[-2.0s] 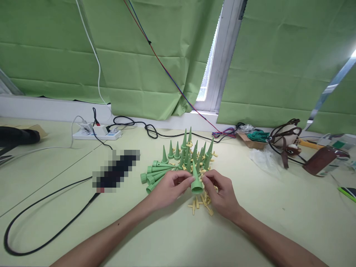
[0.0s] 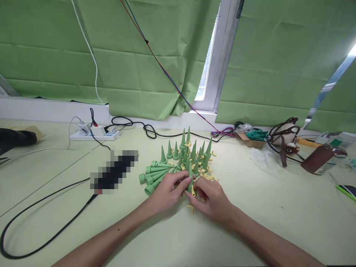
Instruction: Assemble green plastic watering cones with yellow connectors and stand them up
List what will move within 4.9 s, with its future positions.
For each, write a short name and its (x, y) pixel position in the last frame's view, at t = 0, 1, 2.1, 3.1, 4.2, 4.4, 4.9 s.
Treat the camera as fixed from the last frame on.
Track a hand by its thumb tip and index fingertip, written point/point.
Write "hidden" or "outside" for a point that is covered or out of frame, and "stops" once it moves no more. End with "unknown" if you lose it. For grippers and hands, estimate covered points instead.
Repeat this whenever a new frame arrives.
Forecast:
green watering cone: (191, 177) (190, 176) (187, 178) (184, 186) (184, 190) stops
small yellow valve plug: hidden hidden hidden (203, 176) (194, 178) (193, 179) (195, 183)
left hand: (192, 178)/(189, 190) (191, 177)/(188, 185) (188, 180)/(186, 184) (188, 177)/(184, 186) (193, 189)/(194, 187) stops
right hand: (190, 192)/(199, 198) (192, 189)/(197, 192) (205, 175)/(201, 176) (204, 177)/(205, 184) (198, 181)/(195, 181) (198, 184)/(195, 183) (197, 186)/(196, 186)

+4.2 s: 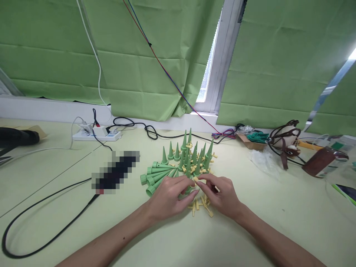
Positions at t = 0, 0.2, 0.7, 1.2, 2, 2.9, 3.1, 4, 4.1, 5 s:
green watering cone: (186, 191) (186, 191) (187, 191) (185, 191) hidden (187, 184) (188, 184) (187, 181) stops
yellow connector: hidden hidden hidden (194, 186) hidden (193, 185) (193, 185) (194, 182) (193, 179) (194, 178)
small yellow valve plug: (196, 179) (195, 180) (197, 184) (195, 184) (196, 181) (201, 173) (201, 173) (201, 174) (201, 174) (197, 177)
left hand: (195, 190)/(196, 189) (194, 191)/(195, 189) (194, 191)/(191, 192) (192, 190)/(192, 193) (190, 185)/(189, 195) (196, 187)/(187, 187) (194, 188)/(187, 189) (191, 184)/(191, 186) (190, 180)/(192, 182) (191, 180)/(195, 179)
right hand: (200, 182)/(197, 182) (200, 185)/(197, 184) (199, 187)/(197, 187) (199, 186)/(200, 192) (200, 184)/(193, 180) (205, 176)/(199, 176) (204, 176)/(199, 176) (204, 176)/(200, 176) (205, 176)/(201, 177) (202, 178)/(198, 178)

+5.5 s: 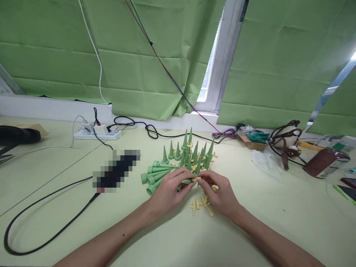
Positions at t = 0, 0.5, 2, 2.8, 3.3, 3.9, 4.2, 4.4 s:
right hand: (200, 179)/(196, 180) (199, 176)/(202, 188) (199, 179)/(197, 181) (199, 179)/(197, 182) (199, 178)/(208, 191) (199, 179)/(198, 184) (199, 179)/(200, 188) (200, 179)/(205, 190)

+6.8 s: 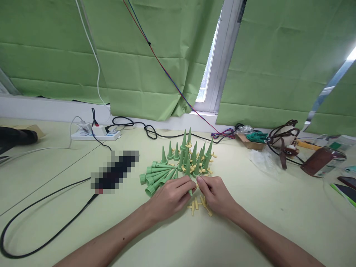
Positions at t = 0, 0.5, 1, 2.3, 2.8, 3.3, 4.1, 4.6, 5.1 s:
green watering cone: (190, 192) (190, 192) (191, 193) (191, 192) (177, 169) (158, 139) (176, 138) stops
yellow connector: (196, 187) (196, 187) (197, 188) (196, 187) (185, 168) (167, 140) hidden hidden hidden
small yellow valve plug: hidden hidden hidden (197, 186) (188, 167) (170, 138) hidden hidden hidden
left hand: (188, 189)/(196, 192) (190, 189)/(196, 192) (190, 189)/(196, 192) (190, 190)/(195, 193) (184, 170)/(183, 167) (167, 141)/(165, 142) (184, 141)/(174, 144) (183, 140)/(175, 142) (169, 147)/(163, 149)
right hand: (198, 178)/(208, 191) (197, 177)/(209, 191) (196, 176)/(208, 191) (196, 177)/(209, 189) (201, 173)/(211, 189) (197, 182)/(210, 195) (195, 185)/(210, 197) stops

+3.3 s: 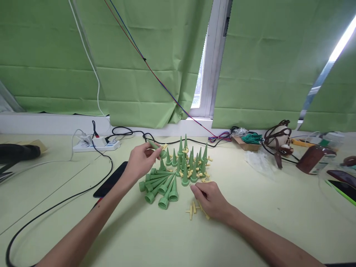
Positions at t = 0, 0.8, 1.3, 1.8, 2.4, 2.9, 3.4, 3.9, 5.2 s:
green watering cone: (155, 148) (173, 145) stops
green watering cone: (162, 164) (162, 164) (162, 164) (162, 164) (160, 153) (189, 192) (188, 186) stops
yellow connector: hidden hidden hidden hidden hidden hidden (202, 184) (201, 184) (198, 179)
left hand: (163, 149)/(162, 149) (180, 147)/(171, 151) (179, 147)/(172, 149) (167, 154)/(161, 157) (164, 154)/(160, 159) (192, 193)/(189, 196) (190, 191)/(184, 196) (192, 191)/(185, 196) (192, 182)/(184, 192)
right hand: (193, 187)/(206, 198) (191, 189)/(205, 200) (191, 191)/(204, 201) (191, 190)/(204, 202) (197, 179)/(208, 190) (202, 181)/(207, 188) (201, 188)/(203, 189) (201, 188)/(202, 189) (199, 178)/(200, 183)

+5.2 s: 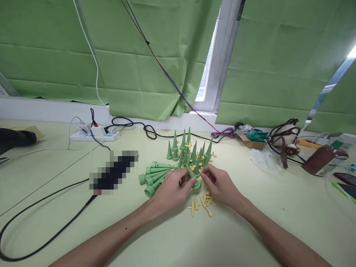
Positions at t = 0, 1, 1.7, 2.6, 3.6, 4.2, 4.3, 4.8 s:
green watering cone: (193, 179) (188, 175) (187, 175) (186, 173) (192, 178) (197, 180) (200, 180) (202, 186)
left hand: (195, 178)/(186, 187) (193, 172)/(183, 179) (193, 171)/(188, 176) (192, 171)/(188, 176) (194, 182)/(195, 183) (197, 188)/(202, 175) (194, 188)/(202, 176) (193, 177)/(191, 194)
right hand: (202, 174)/(204, 179) (202, 176)/(200, 179) (202, 177)/(198, 180) (201, 179)/(196, 178) (201, 178)/(202, 187) (203, 171)/(207, 182) (204, 170)/(207, 180) (210, 173)/(208, 180)

